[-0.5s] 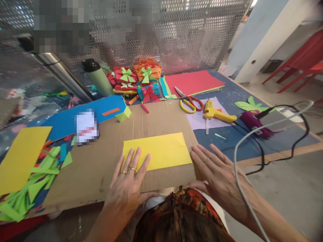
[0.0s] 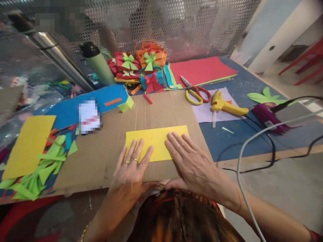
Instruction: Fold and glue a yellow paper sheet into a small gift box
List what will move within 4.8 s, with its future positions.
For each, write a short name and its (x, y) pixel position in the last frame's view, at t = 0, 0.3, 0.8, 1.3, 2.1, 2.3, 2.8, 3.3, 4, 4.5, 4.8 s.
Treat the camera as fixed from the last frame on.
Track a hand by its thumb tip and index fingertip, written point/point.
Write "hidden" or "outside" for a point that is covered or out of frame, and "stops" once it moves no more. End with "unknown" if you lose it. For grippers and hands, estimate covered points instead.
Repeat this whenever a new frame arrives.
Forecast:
left hand: (162, 180)/(153, 146) (173, 182)/(160, 142) (149, 187)/(136, 146) (189, 191)/(175, 142) (170, 183)/(156, 145) (168, 177)/(156, 145) (174, 187)/(157, 145) (183, 188)/(166, 146) (183, 192)/(166, 144) (180, 188)/(172, 145) (177, 183)/(173, 145)
right hand: (161, 188)/(164, 143) (166, 176)/(167, 143) (169, 175)/(167, 143) (174, 168)/(167, 144) (174, 182)/(178, 142) (155, 193)/(158, 147) (175, 175)/(177, 145) (175, 178)/(176, 147) (176, 177)/(176, 146) (189, 177)/(190, 145) (183, 151)/(179, 137)

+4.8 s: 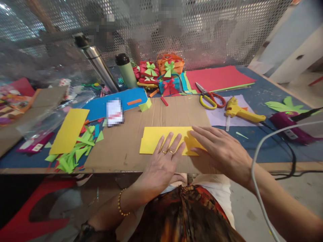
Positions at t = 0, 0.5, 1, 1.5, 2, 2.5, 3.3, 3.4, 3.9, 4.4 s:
creased yellow paper sheet: (175, 140) (172, 139) (174, 130) (173, 114) (172, 120) (176, 134) (173, 136) (174, 134) stops
left hand: (186, 182)/(184, 144) (186, 176)/(175, 155) (189, 156)/(185, 131) (155, 126)/(161, 133) (149, 131)/(160, 128) (150, 144)/(157, 146) (154, 146)/(155, 150) (153, 140)/(150, 146) (156, 127)/(153, 130) (152, 131)/(154, 115)
right hand: (194, 148)/(191, 136) (185, 135)/(181, 135) (185, 117)/(190, 123) (189, 108)/(189, 109) (192, 108)/(185, 115) (202, 137)/(192, 139) (195, 144)/(193, 147) (195, 138)/(200, 146) (194, 129)/(202, 134) (198, 130)/(197, 118)

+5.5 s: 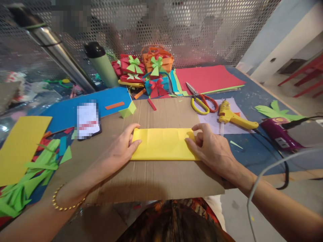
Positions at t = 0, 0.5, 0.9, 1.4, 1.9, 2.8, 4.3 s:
left hand: (138, 139)/(139, 129) (138, 139)/(138, 127) (139, 138)/(140, 128) (139, 141)/(136, 130) (140, 141)/(135, 133) (140, 139)/(141, 137) (144, 144)/(159, 141)

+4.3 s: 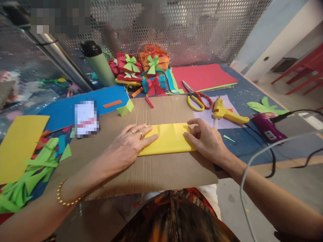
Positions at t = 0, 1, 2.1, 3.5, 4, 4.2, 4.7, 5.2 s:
left hand: (143, 140)/(157, 137) (158, 158)/(161, 137) (159, 158)/(163, 138) (160, 156)/(165, 136) (162, 158)/(166, 138) (162, 158)/(166, 137) (162, 158)/(165, 135) (174, 188)/(167, 143)
right hand: (188, 133)/(188, 125) (188, 132)/(187, 125) (190, 130)/(188, 132) (167, 168)/(164, 139) (177, 168)/(177, 139) (170, 174)/(160, 150) (170, 175)/(162, 147) (171, 176)/(163, 147)

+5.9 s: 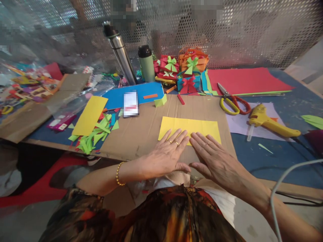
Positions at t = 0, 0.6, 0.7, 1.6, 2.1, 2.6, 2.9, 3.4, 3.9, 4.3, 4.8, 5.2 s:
left hand: (192, 175)/(191, 136) (163, 169)/(164, 139) (168, 165)/(162, 134) (184, 177)/(185, 140) (185, 178)/(187, 141) (189, 185)/(186, 142) (189, 184)/(187, 142) (188, 181)/(187, 142) (172, 173)/(158, 138) (196, 181)/(191, 142) (206, 182)/(190, 139) (206, 190)/(199, 146)
right hand: (191, 164)/(189, 137) (191, 163)/(187, 139) (191, 162)/(187, 139) (186, 160)/(184, 137) (209, 158)/(217, 135) (211, 171)/(213, 148) (203, 163)/(208, 142) (200, 172)/(204, 145) (197, 170)/(200, 144) (197, 169)/(201, 145) (196, 169)/(200, 146) (205, 163)/(205, 148)

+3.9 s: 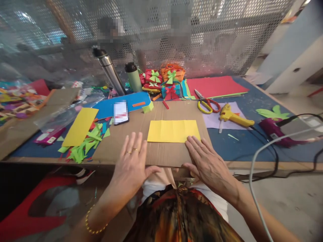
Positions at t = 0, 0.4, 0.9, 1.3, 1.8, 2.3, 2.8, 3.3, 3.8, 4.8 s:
left hand: (163, 169)/(148, 140) (184, 173)/(178, 141) (192, 172)/(177, 138) (193, 180)/(185, 143) (191, 180)/(184, 142) (166, 176)/(158, 145) (188, 170)/(183, 141) (186, 179)/(182, 141) (181, 177)/(182, 144) (163, 160)/(152, 141)
right hand: (185, 163)/(184, 141) (184, 163)/(185, 141) (184, 163)/(185, 142) (189, 156)/(189, 144) (184, 163)/(184, 136) (186, 160)/(186, 136) (183, 161)/(186, 138) (177, 149)/(178, 131) (188, 144)/(186, 130) (177, 167)/(178, 141)

